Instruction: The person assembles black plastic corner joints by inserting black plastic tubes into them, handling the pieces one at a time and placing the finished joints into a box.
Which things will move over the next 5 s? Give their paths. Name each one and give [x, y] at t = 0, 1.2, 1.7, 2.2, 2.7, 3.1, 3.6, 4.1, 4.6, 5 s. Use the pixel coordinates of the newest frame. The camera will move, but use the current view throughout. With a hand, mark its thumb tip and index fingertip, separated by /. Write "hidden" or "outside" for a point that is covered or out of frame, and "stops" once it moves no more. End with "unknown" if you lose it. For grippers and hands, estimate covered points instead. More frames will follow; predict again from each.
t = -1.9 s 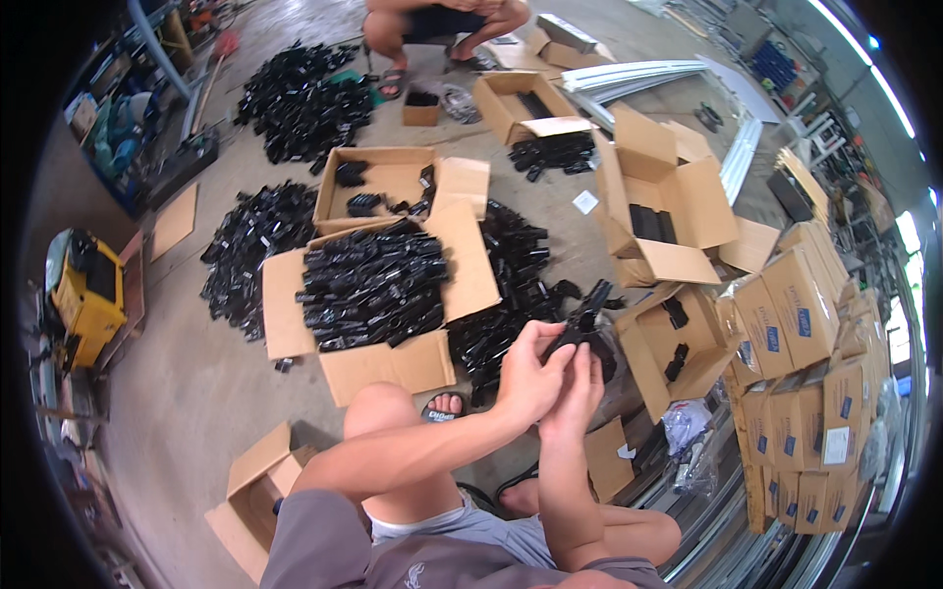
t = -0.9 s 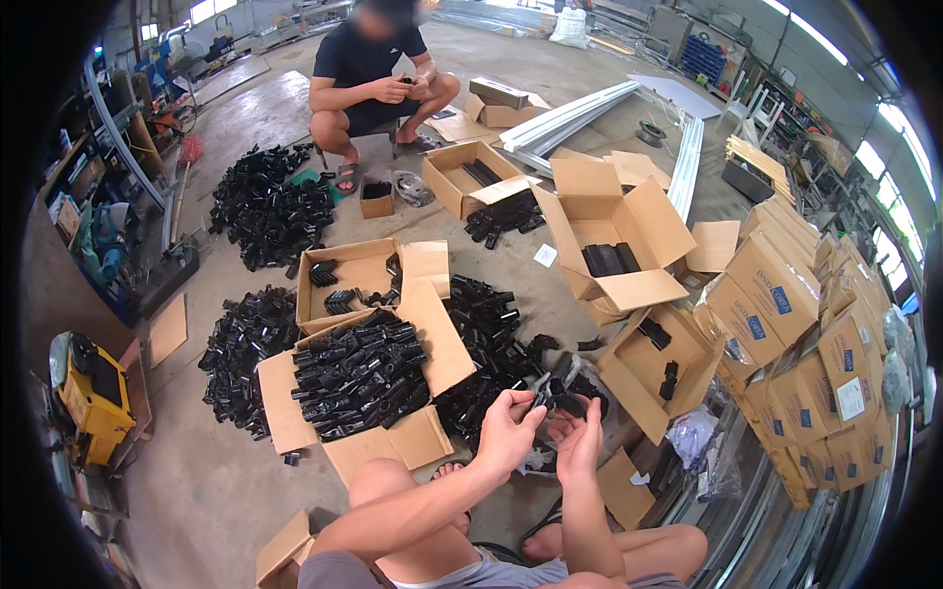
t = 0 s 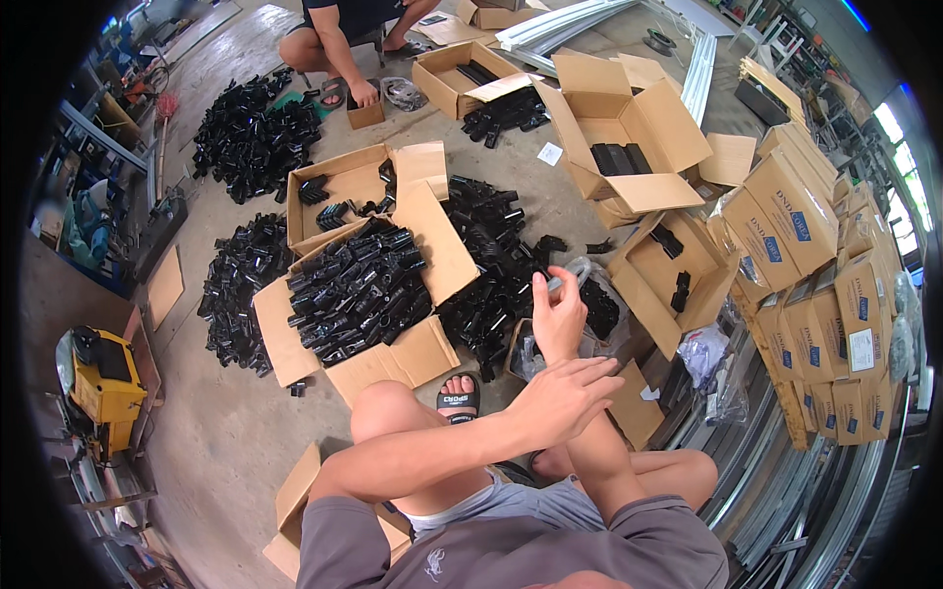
black plastic corner joint: [679, 292] [679, 292] [678, 287] [672, 280] [667, 263] [631, 268] [585, 318] [587, 332] [598, 345] [620, 322]
black joint half shell: hidden hidden hidden hidden hidden hidden hidden [667, 283] [690, 281] [690, 281]
left hand: [606, 404]/[615, 380] [552, 435]/[576, 395] [573, 407]/[585, 385] [578, 415]/[594, 384] [637, 303]/[633, 285] [637, 280]/[637, 270] [595, 328]/[581, 330] [597, 337]/[586, 339] [604, 360]/[586, 356] [614, 334]/[602, 320]
right hand: [536, 279]/[554, 276] [662, 297]/[666, 299] [676, 299]/[677, 301] [670, 286]/[669, 291] [680, 287]/[662, 293] [640, 296]/[615, 299] [603, 334]/[591, 356] [672, 287]/[650, 299] [622, 306]/[608, 325] [622, 292]/[611, 295]

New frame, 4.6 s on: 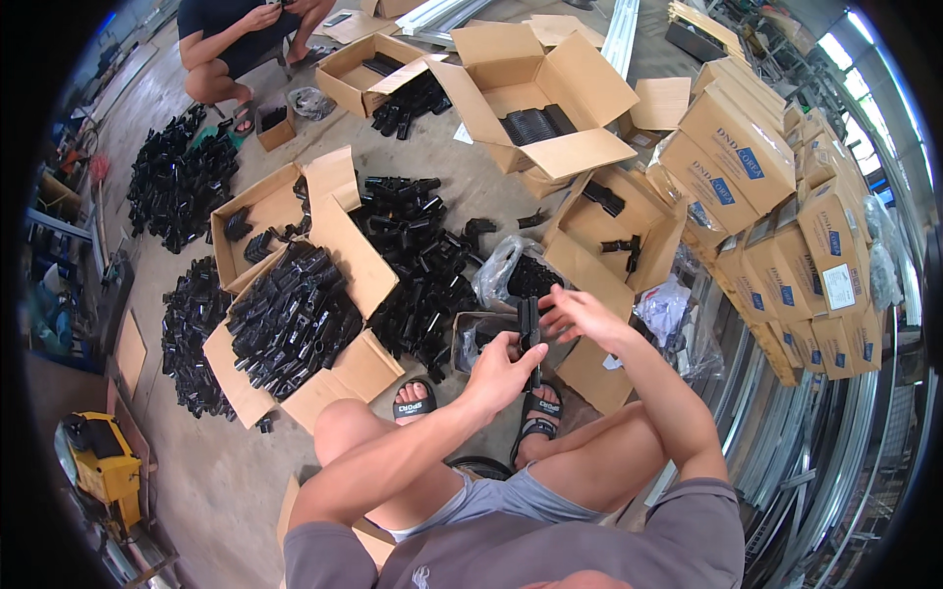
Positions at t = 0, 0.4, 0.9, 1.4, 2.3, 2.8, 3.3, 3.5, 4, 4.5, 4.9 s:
black plastic corner joint: [529, 336] [543, 310] [553, 304] [572, 306] [566, 310] [562, 306] [534, 292] [494, 255] [508, 240] [502, 256] [472, 246]
left hand: [541, 349]/[524, 345] [543, 322]/[532, 306] [550, 332]/[549, 320] [566, 338]/[568, 315] [571, 364]/[568, 335] [565, 363]/[565, 348] [543, 337]/[545, 316] [514, 297]/[514, 282] [510, 295]/[501, 276] [519, 295]/[509, 271] [499, 281]/[469, 244]
right hand: [552, 287]/[544, 307] [544, 275]/[534, 280] [563, 264]/[550, 266] [578, 268]/[570, 266] [582, 281]/[554, 269] [568, 281]/[546, 277] [577, 268]/[547, 253] [543, 303]/[546, 294] [544, 291]/[543, 290] [536, 302]/[536, 298] [529, 280]/[531, 280]

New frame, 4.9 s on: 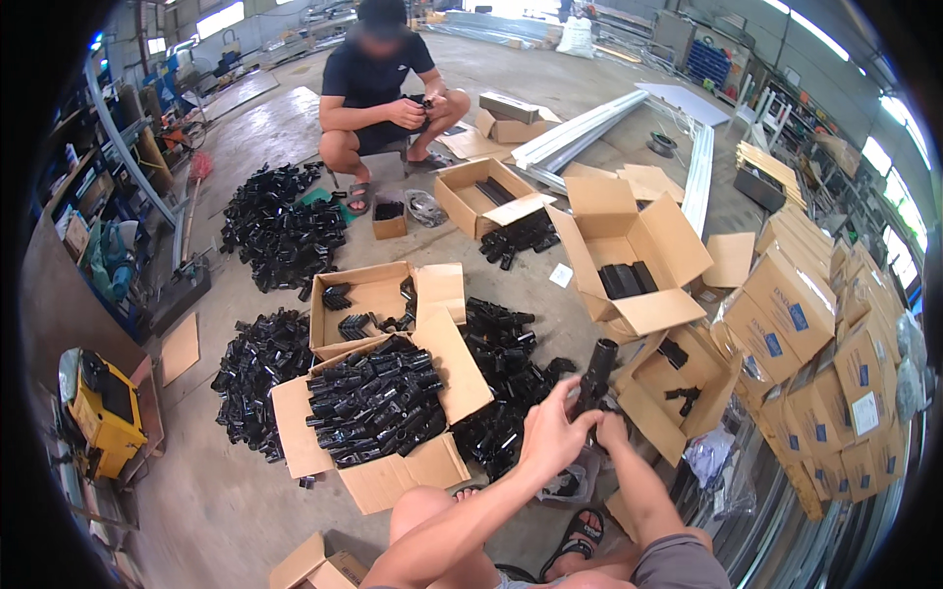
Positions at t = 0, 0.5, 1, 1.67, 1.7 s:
black plastic corner joint: [592, 383] [620, 416] [612, 449] stops
left hand: [606, 414]/[587, 381] [592, 451]/[602, 390] [583, 476]/[601, 423] stops
right hand: [608, 420]/[609, 420] [663, 412]/[665, 402] [635, 444]/[631, 439] [641, 446]/[637, 440] [649, 440]/[646, 433]

